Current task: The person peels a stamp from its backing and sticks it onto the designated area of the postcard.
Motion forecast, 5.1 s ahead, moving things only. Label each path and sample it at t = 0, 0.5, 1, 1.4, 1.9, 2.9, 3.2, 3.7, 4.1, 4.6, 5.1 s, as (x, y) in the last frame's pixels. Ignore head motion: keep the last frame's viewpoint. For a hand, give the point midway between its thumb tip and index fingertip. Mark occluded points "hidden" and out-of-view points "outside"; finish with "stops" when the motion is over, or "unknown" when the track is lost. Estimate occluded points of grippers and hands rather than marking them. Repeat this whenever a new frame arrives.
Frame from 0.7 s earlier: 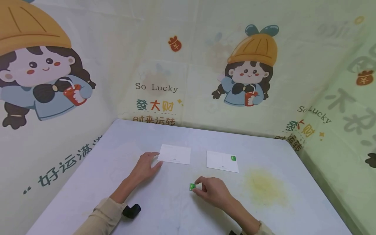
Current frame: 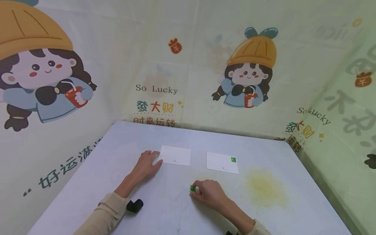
small green stamp: (193, 189) (193, 188) (193, 187) (193, 187) (196, 180) (196, 178) (195, 179) (194, 181) stops
left hand: (158, 159) (158, 160) (158, 160) (158, 160) (164, 162) (188, 182) (189, 184) (191, 187) stops
right hand: (192, 194) (192, 194) (193, 192) (195, 189) (198, 184) (201, 180) (199, 181) (198, 183) (199, 184) (198, 183) (201, 176)

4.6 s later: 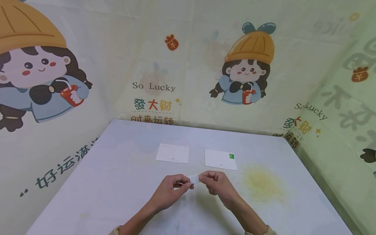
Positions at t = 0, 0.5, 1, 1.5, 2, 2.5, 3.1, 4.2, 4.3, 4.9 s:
translucent white stamp backing: hidden hidden hidden hidden hidden (194, 182) (202, 176) (206, 190) stops
right hand: (198, 181) (200, 175) (192, 185) (191, 188) (192, 189) (195, 186) (203, 179) (206, 180) (204, 183) (191, 195)

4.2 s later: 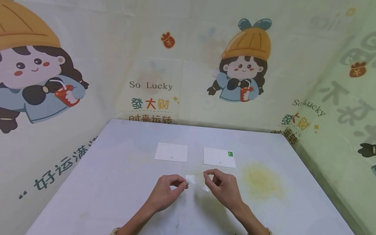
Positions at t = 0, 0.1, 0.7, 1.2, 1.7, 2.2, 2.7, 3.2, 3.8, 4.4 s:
small green stamp: (190, 180) (190, 180) (191, 183) (189, 189) (189, 189) (188, 185) (187, 178) (186, 173) (186, 165) (187, 158)
left hand: (187, 187) (187, 187) (188, 191) (189, 191) (190, 191) (188, 189) (181, 183) (168, 171) (161, 159) (160, 157)
right hand: (204, 179) (202, 181) (189, 194) (189, 193) (189, 192) (190, 189) (190, 181) (189, 174) (188, 165) (189, 158)

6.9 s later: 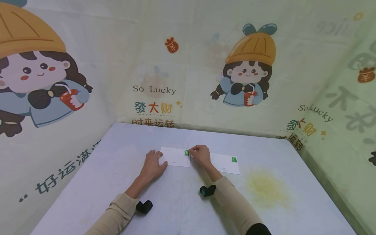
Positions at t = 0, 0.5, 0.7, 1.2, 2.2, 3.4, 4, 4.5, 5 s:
right hand: (190, 152) (190, 153) (190, 153) (190, 154) (191, 151) (181, 158) stops

